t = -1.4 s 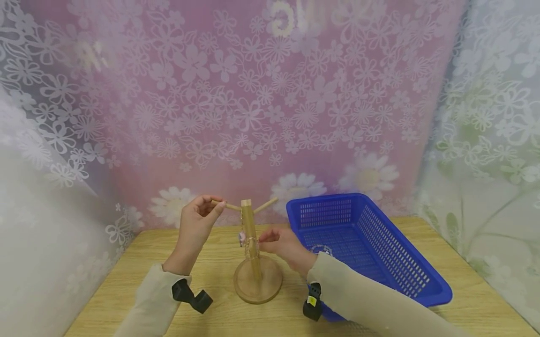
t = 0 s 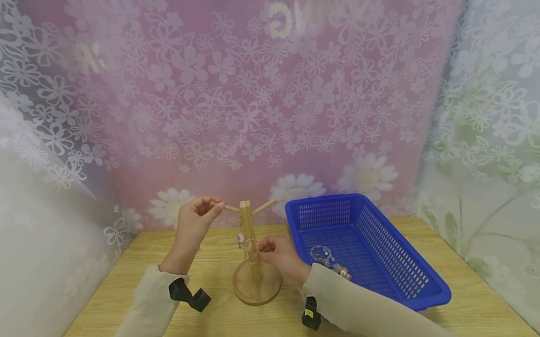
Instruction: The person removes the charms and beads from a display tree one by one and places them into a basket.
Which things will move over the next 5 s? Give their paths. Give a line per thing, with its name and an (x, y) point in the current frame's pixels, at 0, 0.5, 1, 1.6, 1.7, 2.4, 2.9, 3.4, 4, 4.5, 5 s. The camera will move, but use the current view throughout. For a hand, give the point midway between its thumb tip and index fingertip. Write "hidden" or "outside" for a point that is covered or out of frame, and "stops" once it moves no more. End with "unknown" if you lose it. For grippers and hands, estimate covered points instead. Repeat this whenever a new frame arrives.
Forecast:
pink bead bracelet: (251, 250) (250, 251) (252, 250) (250, 251) (250, 251) (252, 247) (252, 246) (254, 248) (270, 241) (291, 234) (309, 225)
right hand: (262, 254) (258, 252) (259, 248) (259, 245) (259, 245) (261, 240) (262, 239) (263, 240) (279, 233) (298, 227) (317, 218)

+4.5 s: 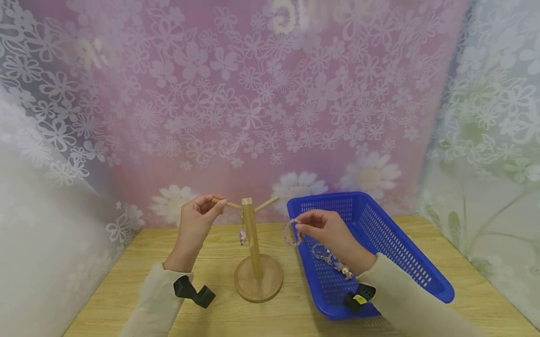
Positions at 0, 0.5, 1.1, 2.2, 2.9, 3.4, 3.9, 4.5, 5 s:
pink bead bracelet: (293, 232) (312, 223) (329, 216) (337, 219) (330, 234) (326, 243) (323, 248) stops
left hand: (233, 200) (232, 200) (232, 201) (234, 206) (235, 209) (234, 216) (232, 217) (242, 218) (245, 218)
right hand: (301, 225) (319, 216) (336, 209) (344, 212) (336, 226) (333, 236) (333, 241) (333, 246) (333, 247)

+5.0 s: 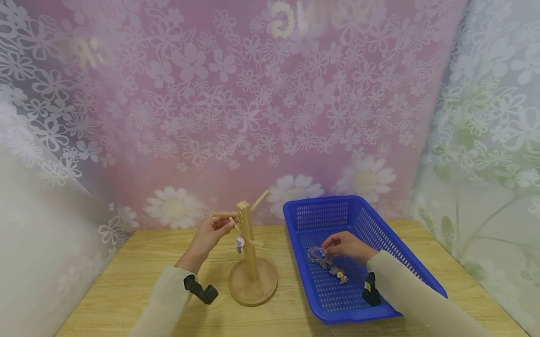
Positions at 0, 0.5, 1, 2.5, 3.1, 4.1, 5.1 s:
wooden display tree: (250, 257) (251, 258) (251, 253) (262, 254) stops
pink and white charm keychain with gold ring: (240, 242) (240, 242) (240, 242) (240, 242) (240, 242) (257, 241) (260, 241)
left hand: (241, 221) (241, 221) (236, 225) (243, 233) stops
right hand: (329, 250) (328, 239) (322, 228) (288, 236) (279, 238) (265, 242) (261, 249)

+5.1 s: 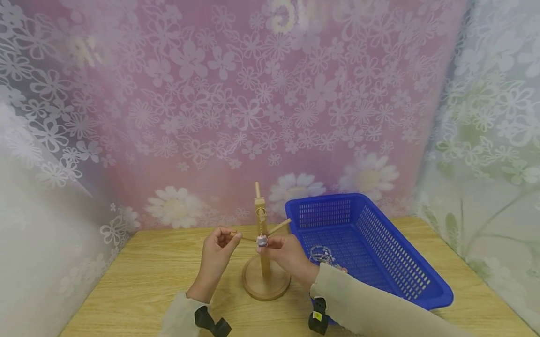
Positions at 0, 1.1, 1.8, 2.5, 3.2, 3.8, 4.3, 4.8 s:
pink and white charm keychain with gold ring: (262, 241) (262, 236) (267, 234) (272, 233) (274, 232) (279, 227) (279, 223) (280, 221)
right hand: (263, 248) (262, 242) (266, 241) (272, 240) (274, 240) (279, 234) (279, 231) (279, 229)

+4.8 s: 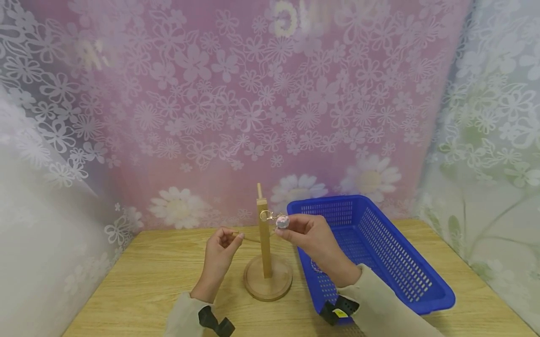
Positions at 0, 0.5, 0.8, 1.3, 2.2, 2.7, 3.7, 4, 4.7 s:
pink and white charm keychain with gold ring: (282, 222) (285, 220) (290, 218) (303, 218) (329, 220) (334, 214) (341, 209) (338, 211) (328, 229)
right hand: (280, 229) (284, 226) (289, 225) (302, 225) (329, 229) (334, 223) (340, 215) (339, 218) (331, 236)

